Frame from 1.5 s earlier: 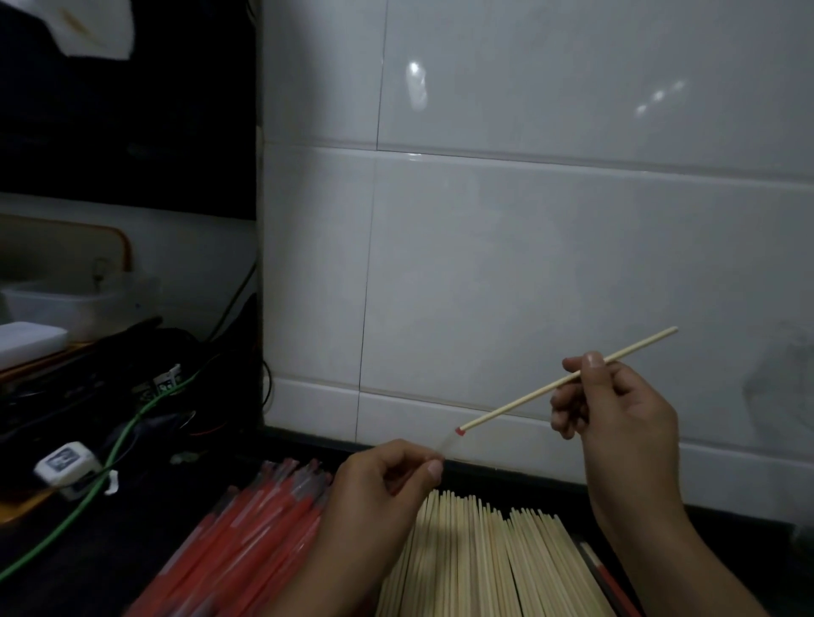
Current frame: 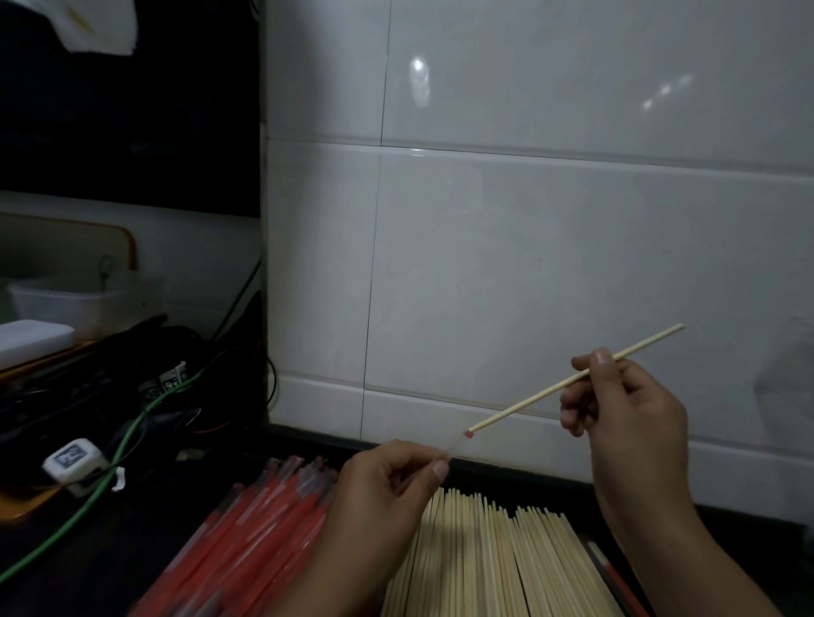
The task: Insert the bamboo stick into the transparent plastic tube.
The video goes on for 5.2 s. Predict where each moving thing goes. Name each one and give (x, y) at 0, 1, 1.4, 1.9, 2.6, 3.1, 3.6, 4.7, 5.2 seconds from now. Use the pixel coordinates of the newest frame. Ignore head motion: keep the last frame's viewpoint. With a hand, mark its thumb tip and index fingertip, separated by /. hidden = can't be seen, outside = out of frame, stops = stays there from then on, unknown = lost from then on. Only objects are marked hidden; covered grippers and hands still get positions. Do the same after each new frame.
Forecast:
red and clear plastic sleeve: (454, 447) (447, 446) (447, 443) (449, 441) (451, 444) (477, 481) (479, 483) (481, 490) (485, 495)
bamboo stick: (577, 378) (464, 430) (448, 443) (449, 443) (451, 444) (475, 482) (477, 483) (480, 493) (481, 499)
bamboo stick: hidden hidden hidden hidden (562, 443) (630, 439) (614, 443) (598, 452) (508, 479)
left hand: (443, 466)/(455, 466) (441, 457)/(451, 468) (437, 457)/(452, 469) (437, 457)/(452, 468) (437, 461)/(454, 474) (468, 491)/(480, 489) (465, 494)/(478, 496) (463, 490)/(470, 515) (468, 493)/(476, 517)
right hand: (602, 352)/(569, 367) (540, 400)/(549, 336) (480, 449)/(462, 415) (464, 581)/(458, 516) (554, 463)/(546, 445) (680, 421)/(651, 425) (665, 423)/(633, 430) (649, 420)/(619, 437) (520, 470)/(515, 442)

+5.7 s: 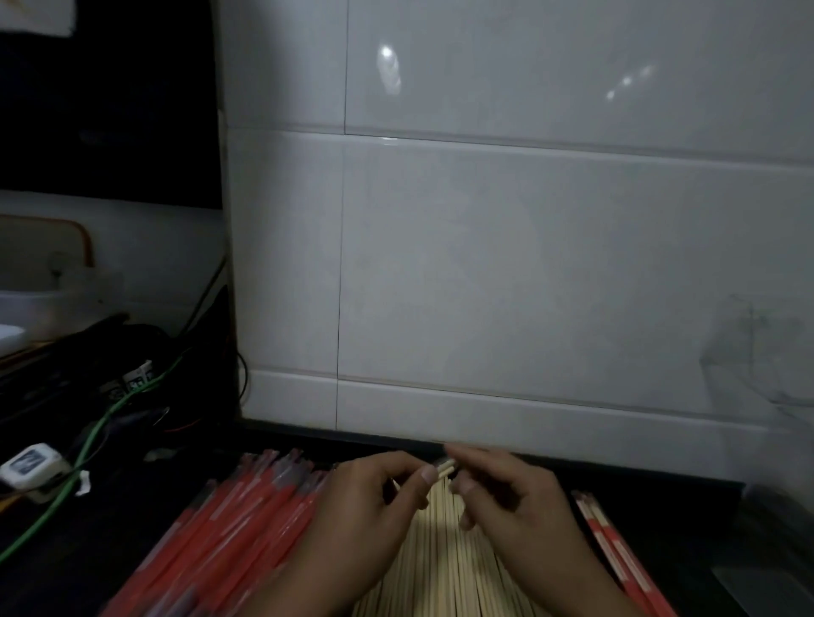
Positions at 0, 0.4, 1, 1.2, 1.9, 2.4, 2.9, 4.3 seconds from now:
red and clear plastic sleeve: (443, 469) (453, 472) (459, 473) (574, 489) (608, 550) (623, 559) (642, 570) (642, 570)
red and clear plastic sleeve: hidden hidden hidden hidden hidden hidden (368, 495) (423, 434)
left hand: (434, 468)/(444, 484) (444, 473)/(456, 478) (448, 490)/(454, 492) (471, 492)/(468, 517) (383, 464)/(389, 472) (372, 479)/(360, 487) (370, 480)/(364, 496) (405, 447)/(426, 454)
right hand: (462, 480)/(443, 451) (471, 460)/(462, 468) (487, 448)/(467, 445) (603, 421)/(580, 425) (576, 537)/(603, 538) (523, 506)/(534, 490) (504, 536)/(492, 511) (521, 353)/(499, 365)

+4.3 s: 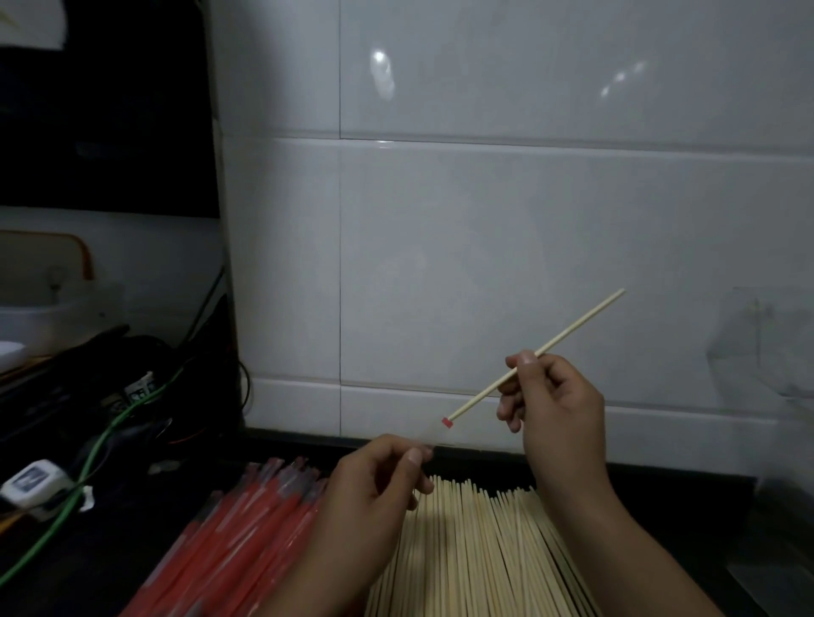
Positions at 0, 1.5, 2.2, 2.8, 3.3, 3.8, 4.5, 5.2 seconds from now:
red and clear plastic sleeve: (429, 439) (422, 441) (343, 466) (390, 411) (378, 396) (373, 396) (372, 397) (363, 396)
bamboo stick: (535, 355) (429, 433) (337, 383) (394, 404) (391, 396) (393, 396) (394, 400) hidden
bamboo stick: hidden hidden hidden (502, 542) (504, 377) (485, 257) (453, 267) (397, 352)
left hand: (412, 452)/(433, 459) (408, 443)/(424, 458) (332, 394)/(349, 375) (385, 417)/(400, 395) (381, 411)/(397, 396) stops
right hand: (526, 353)/(504, 366) (476, 435)/(442, 427) (508, 560)/(489, 525) (501, 553)/(486, 508) (500, 383)/(488, 365) (483, 246)/(461, 267) (443, 268)/(428, 288) (429, 324)/(403, 257)

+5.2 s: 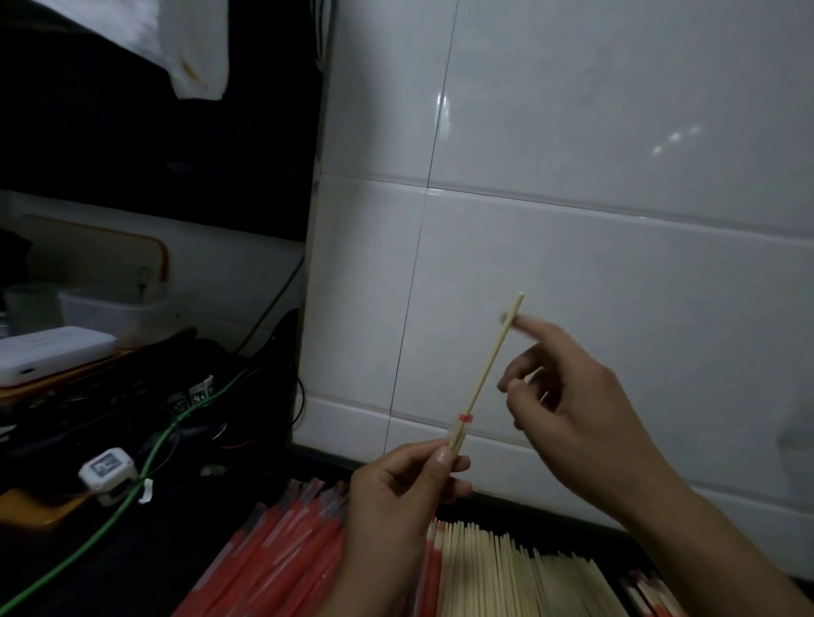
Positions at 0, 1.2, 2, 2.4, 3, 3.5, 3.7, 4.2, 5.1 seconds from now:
red and clear plastic sleeve: (455, 441) (458, 449) (467, 472) (559, 531) outside outside outside hidden hidden
bamboo stick: (474, 398) (458, 445) hidden hidden hidden hidden hidden hidden hidden
red and clear plastic sleeve: hidden hidden hidden hidden hidden (476, 503) (485, 511) (475, 499) (456, 474)
left hand: (444, 452)/(462, 445) (446, 456)/(465, 449) (463, 477)/(475, 469) (443, 470)/(457, 483) (432, 540)/(424, 552) (469, 505)/(477, 506) (482, 516)/(491, 512) (473, 505)/(478, 477) (452, 471)/(458, 487)
right hand: (511, 377)/(495, 310) (464, 396)/(465, 415) (492, 384)/(490, 394) (567, 425)/(552, 436) (664, 603)/(675, 608) (502, 527)/(500, 502) (489, 487)/(477, 495) (542, 607)/(544, 559) (531, 581)/(512, 599)

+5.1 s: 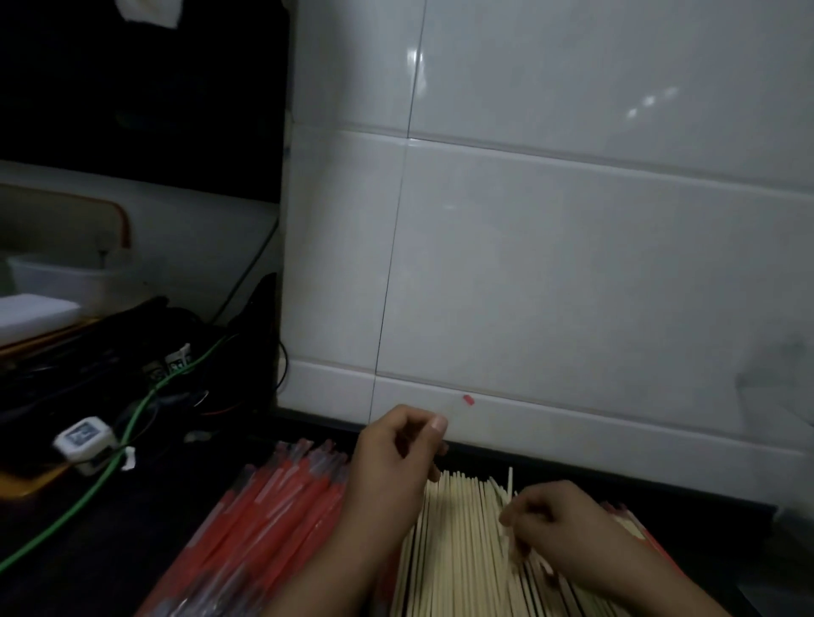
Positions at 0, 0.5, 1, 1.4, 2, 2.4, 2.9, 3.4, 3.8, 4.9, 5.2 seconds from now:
red and clear plastic sleeve: (443, 422) (431, 414) (436, 419) (443, 423) (454, 426) (451, 426) (405, 450) (396, 460) (416, 435) (452, 419) (456, 417)
bamboo stick: (511, 528) (580, 346) (549, 335) (545, 339) (476, 406) (460, 419) (430, 381) (414, 374) (437, 386) (460, 415) hidden
bamboo stick: hidden hidden hidden hidden hidden hidden hidden (502, 529) (573, 274) (568, 321) (531, 350)
left hand: (439, 420)/(445, 434) (428, 420)/(440, 421) (437, 425)/(448, 425) (437, 429)/(448, 425) (445, 426)/(460, 431) (439, 422)/(456, 426) (422, 393)/(436, 380) (409, 386)/(421, 374) (427, 400)/(435, 390) (451, 423)/(458, 415) (453, 424)/(462, 416)
right hand: (514, 515)/(496, 532) (611, 319)/(574, 336) (577, 308)/(545, 328) (569, 310)/(541, 329) (491, 375)/(481, 366) (501, 399)/(464, 384) (473, 598)/(451, 579) (491, 524)/(475, 529) (644, 234)/(658, 202) (623, 279)/(633, 246) (586, 300)/(613, 249)

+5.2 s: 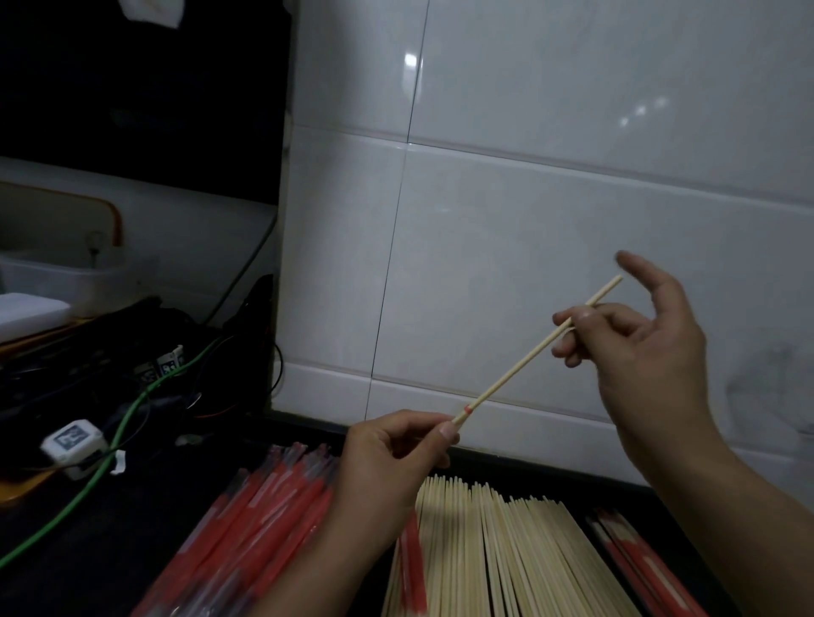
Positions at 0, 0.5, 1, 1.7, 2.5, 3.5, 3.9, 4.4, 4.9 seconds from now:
red and clear plastic sleeve: (457, 424) (450, 419) (455, 421) (451, 425) (492, 461) (701, 608) (701, 608) (701, 608) hidden
bamboo stick: (529, 356) (456, 414) hidden hidden hidden hidden hidden hidden hidden
red and clear plastic sleeve: hidden hidden hidden hidden hidden (410, 484) (398, 448) (423, 423) (437, 444)
left hand: (451, 429)/(459, 421) (444, 425)/(454, 418) (451, 429)/(460, 419) (456, 439)/(464, 434) (483, 464)/(487, 485) (419, 470)/(411, 451) (392, 452)/(399, 456) (423, 421)/(440, 438) (442, 446)/(446, 459)
right hand: (583, 307)/(610, 257) (469, 415)/(455, 372) (470, 378)/(461, 385) (493, 345)/(484, 363) (494, 412)/(480, 425) (550, 541)/(544, 519) (515, 561)/(494, 535) (507, 559)/(489, 540) (535, 407)/(526, 404)

